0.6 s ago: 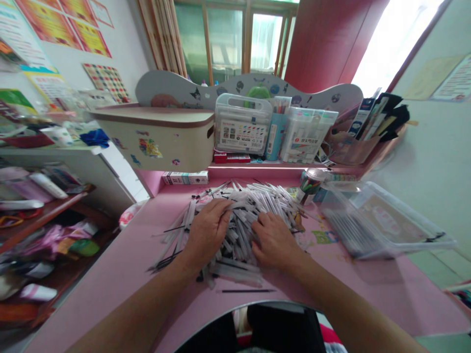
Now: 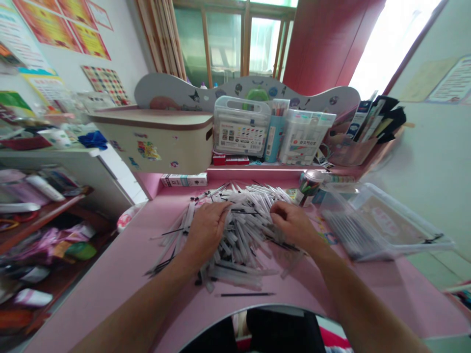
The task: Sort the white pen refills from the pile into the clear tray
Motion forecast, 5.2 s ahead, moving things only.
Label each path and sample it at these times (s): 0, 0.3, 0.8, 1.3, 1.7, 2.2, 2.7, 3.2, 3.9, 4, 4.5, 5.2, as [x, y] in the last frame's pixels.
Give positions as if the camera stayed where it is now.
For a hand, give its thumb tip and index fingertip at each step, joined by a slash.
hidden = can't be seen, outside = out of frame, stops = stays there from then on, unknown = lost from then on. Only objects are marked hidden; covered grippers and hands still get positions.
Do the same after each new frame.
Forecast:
translucent white pen barrel: [230, 206] [229, 205] [231, 207] [234, 208] [237, 210] [229, 198] [229, 197] [230, 199] [238, 210] [240, 211] stops
thin black pen refill: hidden [266, 201] [269, 205] [261, 208] [256, 211] hidden hidden hidden hidden hidden hidden hidden
small black pen tip: hidden hidden hidden hidden hidden hidden hidden hidden [256, 203] [255, 207] [252, 210] [251, 212]
left hand: [228, 211]/[233, 206] [225, 212]/[231, 206] [224, 212]/[231, 206] [226, 215]/[234, 209] [230, 216]/[237, 212] [225, 209]/[227, 198] [225, 210]/[226, 194] [227, 211]/[228, 196] [234, 219]/[242, 212] [234, 220]/[242, 212] stops
right hand: [273, 216]/[271, 218] [288, 203]/[289, 202] [290, 207]/[290, 205] [285, 208]/[285, 207] [273, 212]/[273, 212] [272, 210]/[263, 209] [256, 205]/[251, 204] [259, 204]/[254, 206] [258, 206]/[257, 202] [256, 207]/[257, 205] [254, 211]/[254, 210] [253, 214]/[252, 216]

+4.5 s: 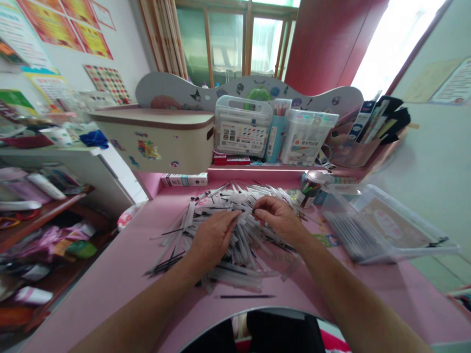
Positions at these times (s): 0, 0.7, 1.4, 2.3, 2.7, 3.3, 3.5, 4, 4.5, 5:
translucent white pen barrel: [241, 213] [242, 214] [243, 214] [242, 215] [242, 213] [205, 195] [205, 202] [210, 205] [210, 203] [218, 207]
left hand: [235, 221]/[243, 214] [235, 222]/[244, 216] [235, 223]/[243, 217] [234, 223]/[243, 217] [235, 223]/[244, 217] [213, 201]/[212, 198] [210, 198]/[207, 199] [222, 202]/[220, 204] [218, 199]/[218, 203] [225, 203]/[221, 204]
right hand: [255, 212]/[255, 211] [253, 215]/[252, 216] [254, 211]/[256, 223] [255, 216]/[254, 218] [255, 215]/[255, 220] [260, 210]/[257, 212] [249, 223]/[242, 217] [245, 225]/[241, 226] [252, 219]/[245, 216] [247, 220]/[243, 217]

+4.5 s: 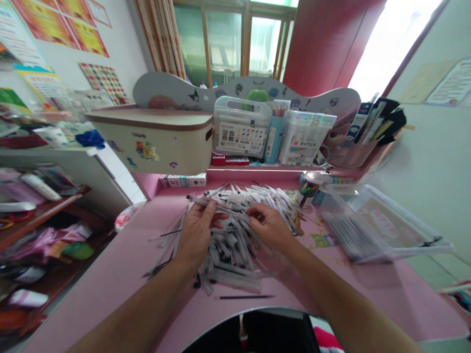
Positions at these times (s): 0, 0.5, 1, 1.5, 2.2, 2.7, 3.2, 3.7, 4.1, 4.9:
translucent white pen barrel: [209, 204] [217, 208] [223, 213] [223, 214] [261, 189] [376, 198] hidden hidden hidden hidden
left hand: [217, 201]/[217, 204] [224, 204]/[220, 205] [232, 209]/[229, 210] [232, 212]/[228, 211] [237, 218]/[232, 202] [233, 214]/[228, 198] [234, 215]/[231, 203] [224, 208]/[221, 199] [221, 206]/[218, 198] [236, 220]/[238, 211]
right hand: [252, 220]/[245, 217] [246, 221]/[242, 218] [247, 217]/[248, 216] [247, 215]/[250, 216] [284, 186]/[284, 182] [376, 184]/[382, 178] unknown

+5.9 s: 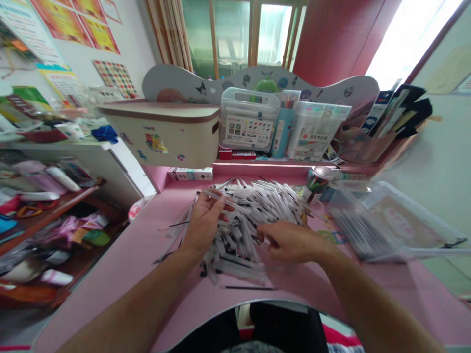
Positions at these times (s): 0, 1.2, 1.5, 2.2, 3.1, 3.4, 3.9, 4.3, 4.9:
translucent white pen barrel: [219, 198] [217, 196] [219, 196] [243, 207] [241, 195] [236, 192] [237, 193] [240, 196] [241, 195]
thin black pen refill: hidden [270, 198] [264, 198] [262, 210] hidden hidden hidden hidden hidden
left hand: [226, 196]/[221, 195] [210, 193]/[212, 195] [213, 190]/[213, 193] [237, 207]/[234, 203] [230, 201]/[226, 199] [226, 198]/[223, 196] [233, 203]/[232, 196] stops
right hand: [273, 247]/[263, 244] [294, 200]/[293, 197] [290, 201]/[289, 199] [274, 204]/[273, 201] [264, 208]/[262, 212] [256, 223]/[256, 230] [254, 226]/[256, 229] [253, 228]/[255, 230] [260, 225]/[256, 224]

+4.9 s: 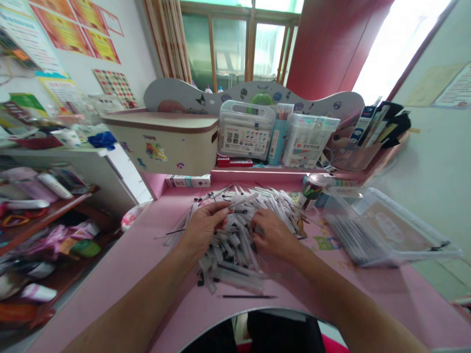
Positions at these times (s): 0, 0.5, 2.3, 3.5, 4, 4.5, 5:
translucent white pen barrel: [238, 202] [243, 208] [244, 212] [242, 214] [239, 203] [238, 208] [243, 208]
left hand: [232, 212]/[231, 205] [235, 214]/[237, 209] [235, 218]/[239, 213] [233, 218]/[239, 215] [228, 211]/[233, 206] [230, 215]/[235, 210] [232, 218]/[244, 211]
right hand: [257, 231]/[253, 231] [266, 207]/[270, 204] [267, 205]/[268, 215] unknown

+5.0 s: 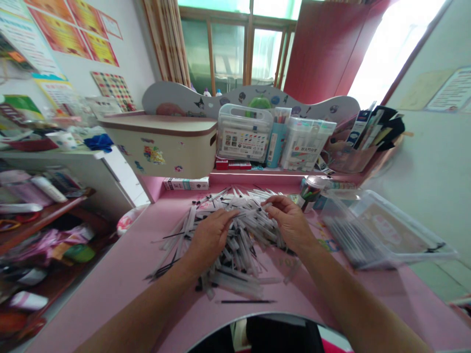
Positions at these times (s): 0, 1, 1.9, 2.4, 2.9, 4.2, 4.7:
translucent white pen barrel: [241, 211] [226, 214] [227, 219] [238, 221] [305, 192] hidden hidden
left hand: [231, 221]/[242, 214] [231, 212]/[228, 210] [239, 222]/[235, 220] [242, 225]/[239, 223] [233, 215]/[234, 211] [197, 198]/[196, 196] [191, 206]/[194, 205]
right hand: [265, 207]/[267, 202] [251, 224]/[251, 222] [249, 229]/[252, 227] [247, 236]/[248, 236] [321, 216]/[317, 201] [352, 220]/[346, 217] [345, 197]/[338, 189]

